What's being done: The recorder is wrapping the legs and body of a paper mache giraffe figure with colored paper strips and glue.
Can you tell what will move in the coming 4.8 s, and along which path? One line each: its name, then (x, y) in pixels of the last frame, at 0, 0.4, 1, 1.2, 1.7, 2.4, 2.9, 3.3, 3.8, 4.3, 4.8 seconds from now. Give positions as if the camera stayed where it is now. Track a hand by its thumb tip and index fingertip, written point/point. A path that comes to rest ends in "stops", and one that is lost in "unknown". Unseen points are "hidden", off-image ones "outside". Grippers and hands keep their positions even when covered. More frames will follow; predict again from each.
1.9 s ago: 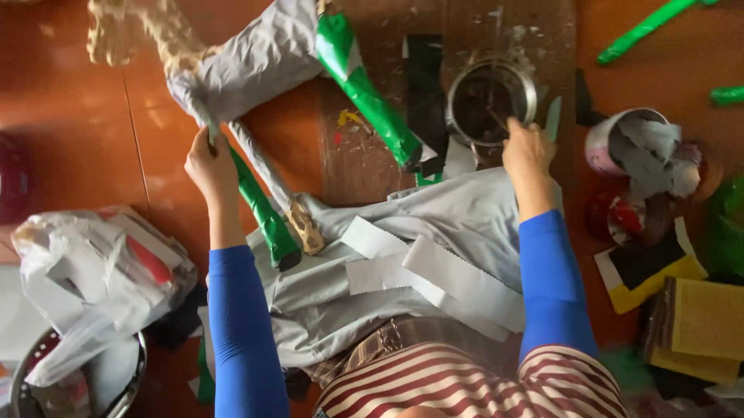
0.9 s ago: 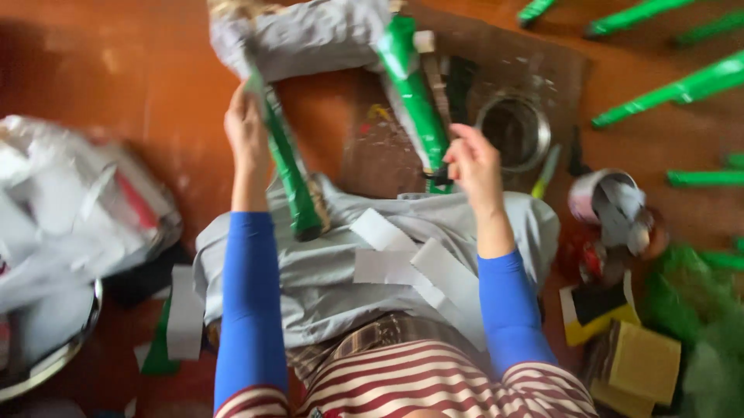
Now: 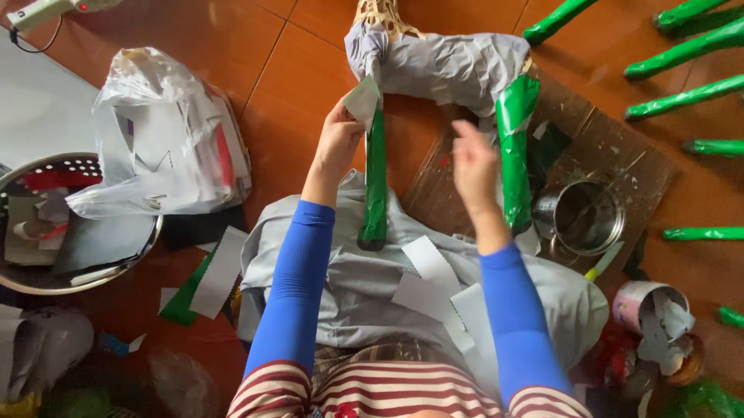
paper mache giraffe figure: (442, 67) (442, 67) (442, 67) (442, 67) (432, 51) (431, 53) (434, 49) (441, 59) (445, 66) (412, 72) (443, 91)
wooden glue brush: (583, 196) (601, 217) (583, 246) stops
green paper strip with white back: (363, 102) (370, 83) (386, 87) (386, 91) (376, 97) (364, 108) (365, 103) (375, 107) (391, 75) hidden hidden
left hand: (364, 126)/(364, 87) (370, 99)/(372, 78) (346, 77)/(384, 92) (345, 72)/(383, 86) (375, 102)/(351, 86) (379, 125)/(346, 98) (391, 180)/(382, 163) (326, 175)/(333, 168) (361, 194)/(367, 192) (308, 231)/(359, 175) (402, 188)/(418, 185)
right hand: (462, 145)/(460, 125) (612, 244)/(614, 236) (374, 110)/(379, 111) (382, 101)/(379, 108) (385, 105)/(380, 108) (356, 87)/(358, 98) (362, 66)/(356, 82) (397, 160)/(369, 172) (408, 130)/(389, 119) (502, 218)/(471, 200) (545, 283)/(544, 283)

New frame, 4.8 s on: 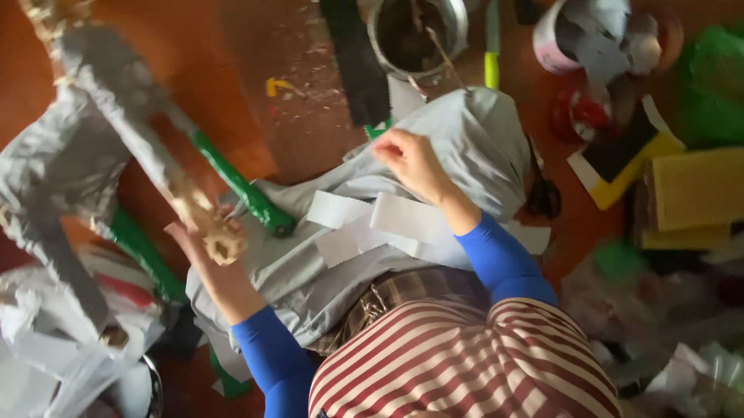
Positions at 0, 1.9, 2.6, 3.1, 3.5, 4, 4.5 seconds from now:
paper mache giraffe figure: (79, 134) (87, 245) stops
black paper sheet: hidden hidden (289, 214) (289, 227) (293, 226) (296, 228) (301, 198)
black paper sheet: hidden hidden hidden hidden hidden (289, 206) (169, 378)
left hand: (180, 225)/(203, 199) (202, 288)/(210, 287) (284, 243)/(277, 221) (288, 247)/(285, 225) (290, 242)/(288, 224) (296, 240)/(275, 224) (163, 412)/(161, 411)

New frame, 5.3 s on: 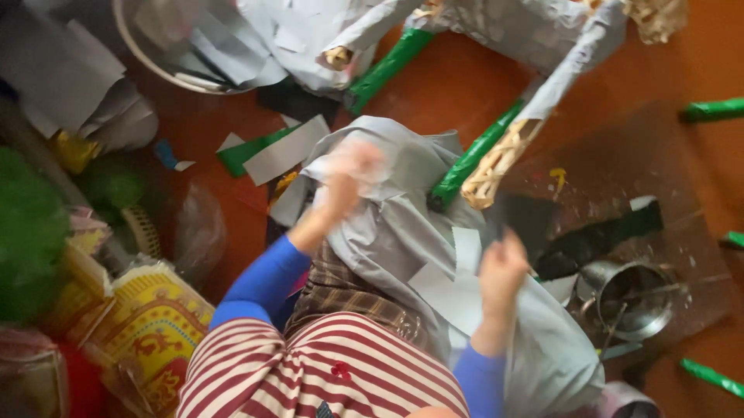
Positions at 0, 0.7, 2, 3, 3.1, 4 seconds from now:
paper mache giraffe figure: (523, 26) (523, 26) (523, 26) (559, 114) (558, 116) (558, 122)
black paper sheet: (521, 223) (452, 219) (480, 181) (477, 191) (478, 191) (492, 189)
left hand: (368, 165)/(373, 149) (434, 191)/(440, 173) (474, 200)/(475, 169) (514, 181)/(506, 130) (516, 182)/(513, 132) (516, 180)/(517, 145)
right hand: (498, 244)/(503, 228) (480, 244)/(482, 227) (514, 201)/(515, 206) (504, 180)/(508, 184) (511, 183)/(512, 181) (506, 199)/(509, 189)

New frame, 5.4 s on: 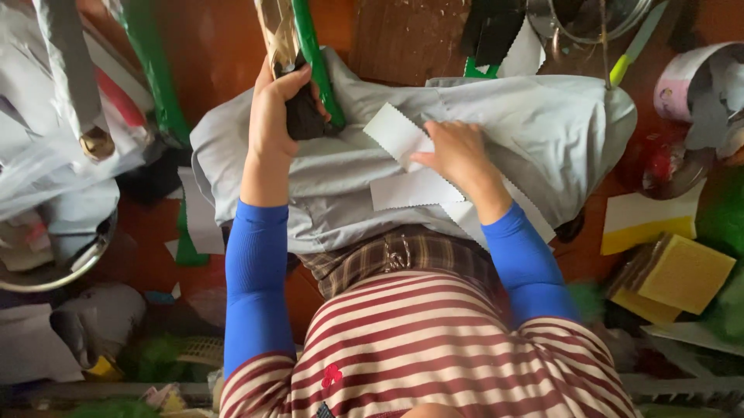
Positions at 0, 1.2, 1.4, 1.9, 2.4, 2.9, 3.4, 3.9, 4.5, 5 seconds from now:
paper mache giraffe figure: (262, 17) outside stops
black paper sheet: (302, 107) (305, 91) stops
green paper strip with white back: (413, 189) (428, 139) (428, 130) (414, 120) (433, 107) (593, 89) (549, 51) (282, 105) (317, 98) (322, 92)
green paper strip with white back: (523, 215) (485, 219) (488, 216) (468, 196) (463, 176) (469, 166) (434, 135) stops
left hand: (306, 72)/(302, 53) (227, 59)/(244, 34) (312, 111)/(322, 109) (391, 115)/(387, 127) (389, 116)/(387, 116) (380, 114)/(377, 107) (285, 149)/(276, 133) (232, 164)/(271, 125) (268, 111)/(273, 119) (275, 111)/(282, 115)
right hand: (415, 150)/(428, 132) (436, 133)/(440, 130) (438, 113)/(445, 117) (418, 115)/(423, 107) (449, 96)/(448, 100) outside outside (314, 118)/(261, 104) (360, 96)/(341, 107) (329, 97)/(326, 86)

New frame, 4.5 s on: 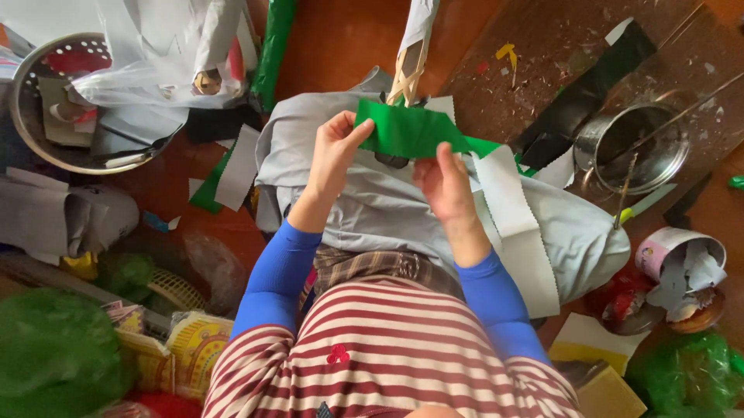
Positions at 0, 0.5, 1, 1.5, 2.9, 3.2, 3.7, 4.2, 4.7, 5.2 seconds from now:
paper mache giraffe figure: (418, 17) (418, 17) (400, 34) (402, 29) (423, 23) (426, 11) outside (410, 9) (411, 15) (414, 20)
black paper sheet: (393, 158) (393, 158) (393, 158) hidden (397, 135) (394, 131) hidden hidden hidden (392, 121)
green paper strip with white back: (413, 130) (413, 127) (411, 125) (414, 118) (381, 86) (350, 62) (417, 67) (417, 75) (424, 80) (419, 74)
left hand: (368, 120)/(367, 128) (364, 121)/(367, 127) (366, 135)/(366, 112) (405, 132)/(385, 94) (370, 117)/(379, 123) (335, 54)/(349, 57) (476, 83)/(510, 50) (409, 99)/(382, 54) (403, 109)/(381, 63) (407, 102)/(399, 86)
right hand: (445, 145)/(424, 145) (418, 134)/(419, 123) (416, 131)/(414, 122) (430, 140)/(419, 148) (400, 76)/(386, 73) (396, 83)/(391, 72) (406, 83)/(407, 73) (419, 84)/(408, 77) (431, 89)/(431, 90) (389, 137)/(399, 137)

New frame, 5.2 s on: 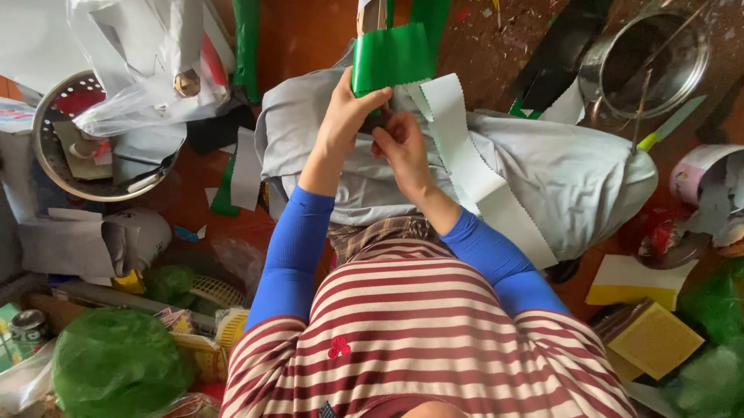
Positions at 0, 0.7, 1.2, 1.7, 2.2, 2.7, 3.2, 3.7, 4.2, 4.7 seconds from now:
paper mache giraffe figure: (370, 12) (369, 4) outside outside outside outside outside outside outside outside
black paper sheet: (372, 121) (374, 125) (376, 123) (379, 121) (366, 122) (360, 131) (355, 140) (367, 138) (363, 141) (355, 136)
green paper strip with white back: (395, 58) (396, 64) (399, 69) (366, 48) (339, 5) (383, 47) (404, 53) (343, 30) outside outside
left hand: (388, 92)/(377, 75) (385, 94)/(377, 76) (387, 91)/(356, 46) (368, 68)/(359, 34) outside (371, 47)/outside (371, 73)/(335, 25) (390, 91)/(344, 12) outside (376, 17)/outside
right hand: (377, 131)/(387, 129) (417, 74)/(417, 80) (400, 70)/(394, 74) (369, 27)/(361, 33) (357, 39)/(368, 23) (378, 52)/(373, 56) (452, 66)/(438, 76) outside/(351, 14) (363, 21)/outside (391, 11)/(385, 6)

